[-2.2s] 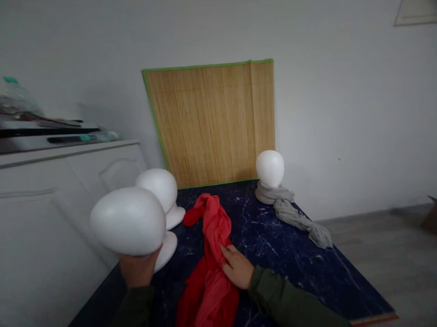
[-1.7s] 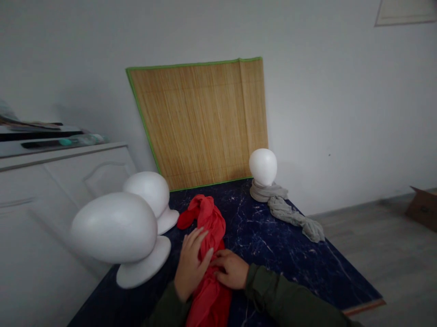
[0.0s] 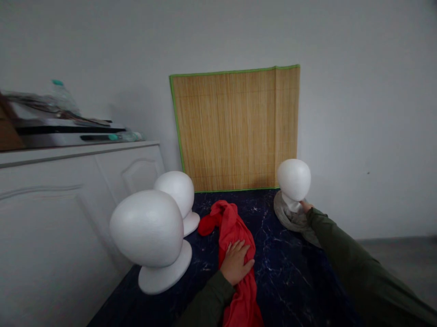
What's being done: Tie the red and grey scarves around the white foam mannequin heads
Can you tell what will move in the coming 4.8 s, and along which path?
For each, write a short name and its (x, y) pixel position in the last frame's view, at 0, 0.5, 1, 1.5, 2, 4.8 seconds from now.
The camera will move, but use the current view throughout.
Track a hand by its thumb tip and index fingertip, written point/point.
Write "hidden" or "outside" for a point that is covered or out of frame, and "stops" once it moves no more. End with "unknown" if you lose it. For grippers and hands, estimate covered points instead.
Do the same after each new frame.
white foam mannequin head: hidden hidden (274, 175) (281, 202) (257, 207) (83, 280)
grey scarf: hidden hidden (267, 231) (248, 260) (251, 270) (228, 244)
left hand: (253, 261)/(250, 246) (253, 261)/(251, 247) (245, 249)/(237, 229) (217, 233)/(220, 224) (228, 227)/(224, 224) outside

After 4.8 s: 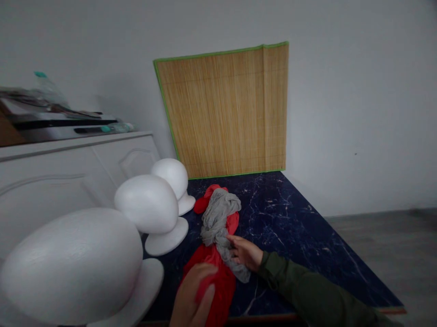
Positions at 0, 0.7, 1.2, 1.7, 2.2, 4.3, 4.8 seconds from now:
grey scarf: (220, 223) (220, 223) (220, 223) (220, 223) (226, 236) (295, 193) (292, 227)
left hand: (211, 283)/(214, 272) (240, 230)/(243, 229) (241, 229)/(244, 229) (241, 230)/(244, 229) (225, 215)/(221, 203) (218, 179)/(220, 188) (234, 220)/(234, 212)
right hand: (233, 242)/(225, 238) (235, 230)/(230, 242) (234, 233)/(230, 243) (235, 233)/(230, 243) (242, 219)/(241, 220) unknown

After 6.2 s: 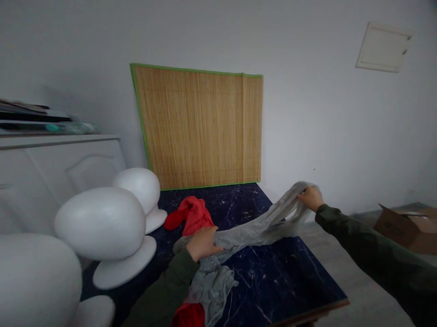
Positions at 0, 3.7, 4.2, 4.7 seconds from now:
grey scarf: (244, 234) hidden (221, 319) (243, 306)
left hand: (221, 250)/(219, 231) (242, 324)/(243, 285) (213, 280)/(221, 276) outside/(244, 295)

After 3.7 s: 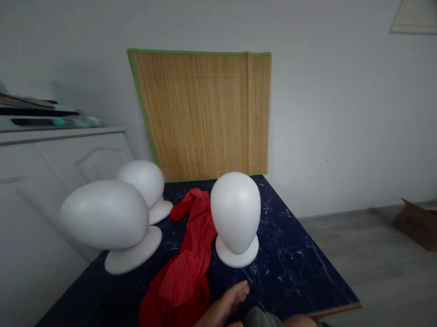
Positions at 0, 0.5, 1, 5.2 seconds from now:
grey scarf: hidden (218, 316) (240, 305) (243, 276)
left hand: (240, 321)/(244, 278) (210, 276)/(219, 271) outside/(242, 294) (217, 270)/(218, 262)

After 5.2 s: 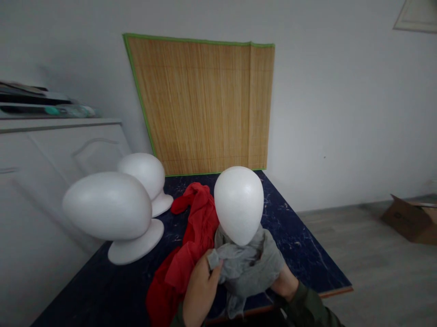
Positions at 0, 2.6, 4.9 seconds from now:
grey scarf: (246, 264) hidden (266, 198)
coral red scarf: (197, 234) (197, 234) (225, 263)
left hand: (221, 259)/(222, 252) (241, 245)/(243, 244) unknown

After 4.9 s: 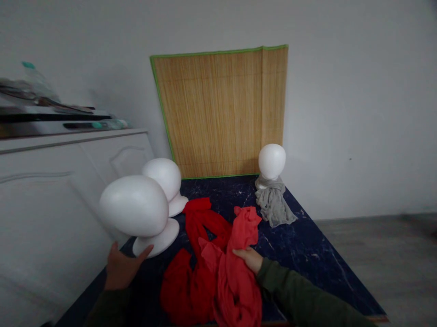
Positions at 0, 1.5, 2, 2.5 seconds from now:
white foam mannequin head: (138, 212) (241, 216) (243, 221) (243, 221)
coral red scarf: (236, 268) hidden hidden (256, 308)

